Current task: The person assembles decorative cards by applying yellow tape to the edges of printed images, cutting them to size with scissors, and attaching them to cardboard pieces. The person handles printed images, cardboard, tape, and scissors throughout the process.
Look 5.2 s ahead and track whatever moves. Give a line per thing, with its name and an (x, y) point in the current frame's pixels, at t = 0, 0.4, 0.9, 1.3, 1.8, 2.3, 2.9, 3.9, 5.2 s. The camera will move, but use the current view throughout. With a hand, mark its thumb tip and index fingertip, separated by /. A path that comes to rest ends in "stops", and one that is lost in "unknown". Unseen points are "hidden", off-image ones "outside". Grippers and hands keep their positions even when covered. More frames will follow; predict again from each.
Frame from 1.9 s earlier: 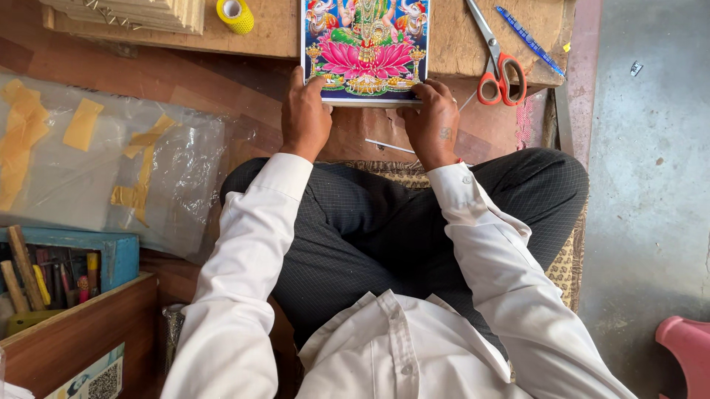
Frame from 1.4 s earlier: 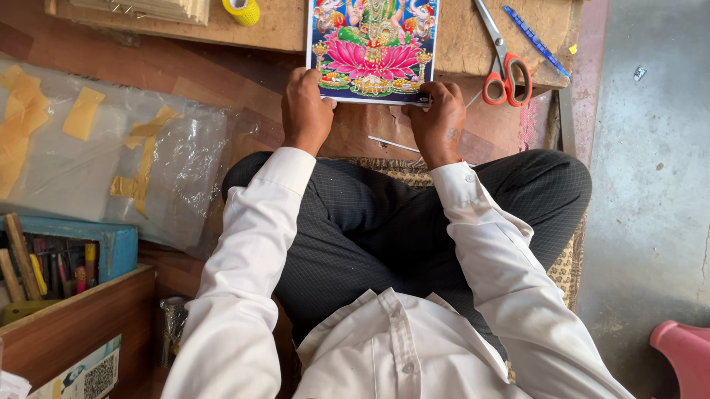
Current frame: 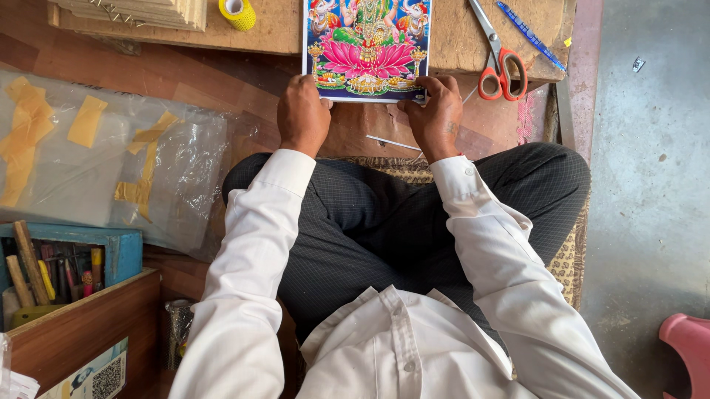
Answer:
printed goddess picture with white border: (367, 28) (366, 28) (368, 29) (353, 40) (354, 37) (357, 47) (357, 60) (361, 67) (378, 65)
orange-handled scissors: (496, 45) (496, 45) (496, 45) (496, 45) (487, 31) (488, 52) (413, 158) (409, 153) (422, 144)
left hand: (329, 101)/(315, 86) (315, 88)/(306, 77) (311, 49)/(317, 28) unknown
right hand: (400, 105)/(418, 80) (401, 107)/(418, 80) (435, 76)/(507, 18) (422, 77)/(422, 74) (468, 66)/(483, 57) (489, 78)/(510, 61) (427, 172)/(415, 169) (414, 172)/(413, 164) (423, 158)/(416, 158)

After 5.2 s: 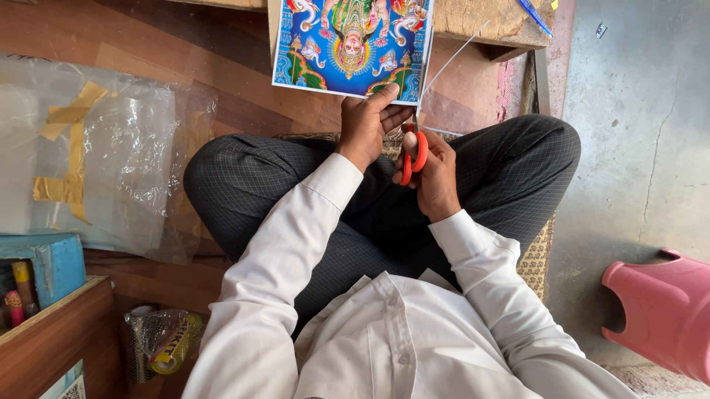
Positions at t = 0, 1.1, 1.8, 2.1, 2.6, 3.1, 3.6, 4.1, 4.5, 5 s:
printed goddess picture with white border: (354, 24) (359, 40) (372, 41) (370, 46) (371, 48) (371, 58) (374, 62) (370, 69) (365, 74) (320, 46)
orange-handled scissors: (418, 120) (423, 116) (426, 119) (431, 113) (431, 112) (436, 107) (440, 104) (438, 105) (436, 104) (424, 119)
left hand: (393, 85)/(395, 81) (392, 110)/(394, 111) (394, 112)/(396, 113) (394, 121)/(397, 121) (394, 122)/(395, 119) (393, 131)/(391, 125) (390, 138)/(388, 130) (386, 144)/(383, 135) (380, 151)/(380, 144) (356, 114)/(357, 113)
right hand: (410, 133)/(400, 132) (418, 122)/(406, 139) (423, 117)/(409, 132) (428, 109)/(409, 124) (428, 106)/(410, 117) (433, 99)/(416, 110) (436, 92)/(420, 107) (435, 91)/(420, 106) (434, 89)/(419, 105) (422, 119)/(412, 129)

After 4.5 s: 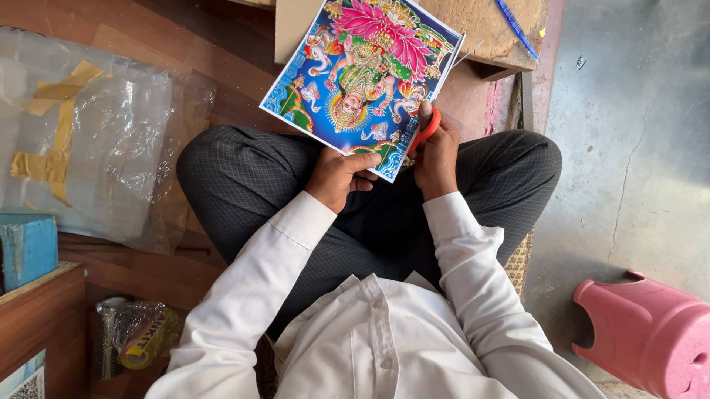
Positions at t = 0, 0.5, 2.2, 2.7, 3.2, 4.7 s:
printed goddess picture with white border: (365, 80) (324, 49) (330, 14) outside outside outside
orange-handled scissors: (432, 114) (417, 128) (396, 114) stops
left hand: (374, 155)/(374, 149) (354, 118)/(355, 117) unknown
right hand: (430, 100)/(415, 115) (416, 128)/(406, 138) (400, 68)/(399, 63) (407, 55)/(414, 46) (383, 86)/(397, 59) (388, 71)/(407, 47)

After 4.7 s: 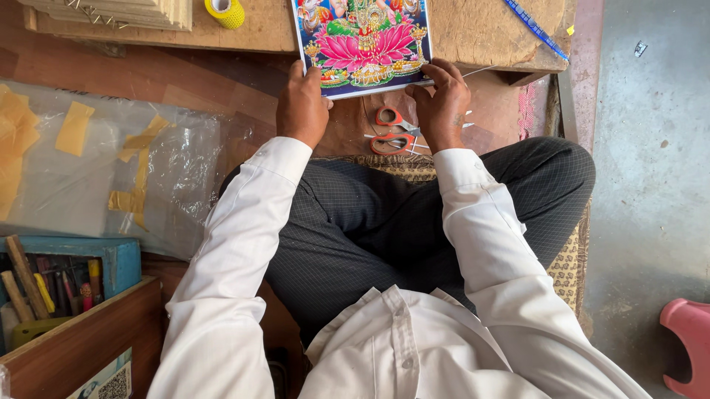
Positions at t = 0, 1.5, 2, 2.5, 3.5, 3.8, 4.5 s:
printed goddess picture with white border: (362, 22) (364, 24) (359, 25) (364, 22) (362, 7) stops
left hand: (327, 101)/(319, 76) (355, 10)/outside unknown
right hand: (409, 90)/(425, 65) (384, 93)/(381, 81) (383, 105)/(379, 87) (381, 98)/(379, 82) (396, 98)/(400, 88) (397, 100)/(400, 90) (391, 104)/(393, 96)

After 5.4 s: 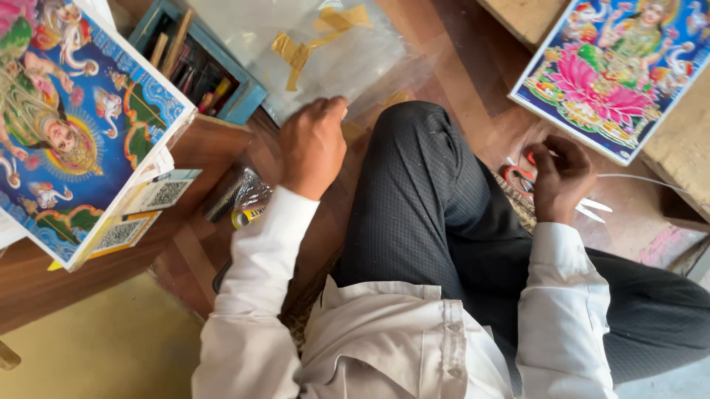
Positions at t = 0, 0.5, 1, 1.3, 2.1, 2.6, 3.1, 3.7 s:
printed goddess picture with white border: (612, 61) (612, 61) (612, 61) (601, 71) (584, 88) (580, 89) (580, 95) (589, 84)
clear plastic sheet: (327, 72) (499, 57) (617, 54) (604, 71) (586, 88) (582, 90) (582, 95) (590, 84)
right hand: (538, 147)/(549, 138) (642, 135)/(640, 117) (640, 141)/(640, 130) (622, 144)/(619, 140) (590, 165)/(619, 149) (587, 160)/(617, 149) (589, 158)/(627, 146) (590, 159)/(620, 152)

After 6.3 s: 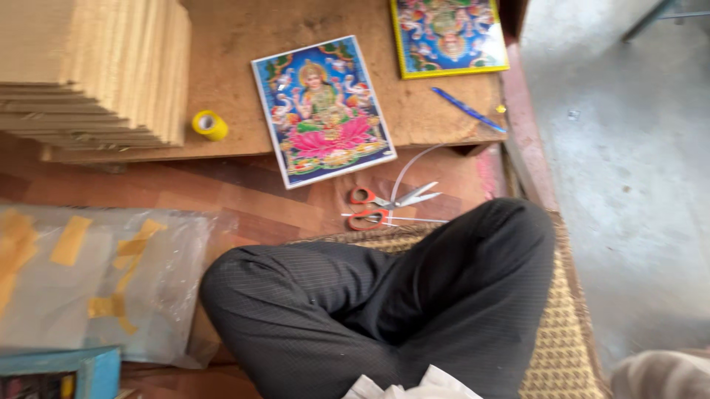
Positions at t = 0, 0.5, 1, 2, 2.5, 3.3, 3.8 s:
yellow patterned tape roll: (210, 125) (210, 125) (210, 125) (343, 173) (348, 181) (288, 211) (282, 214)

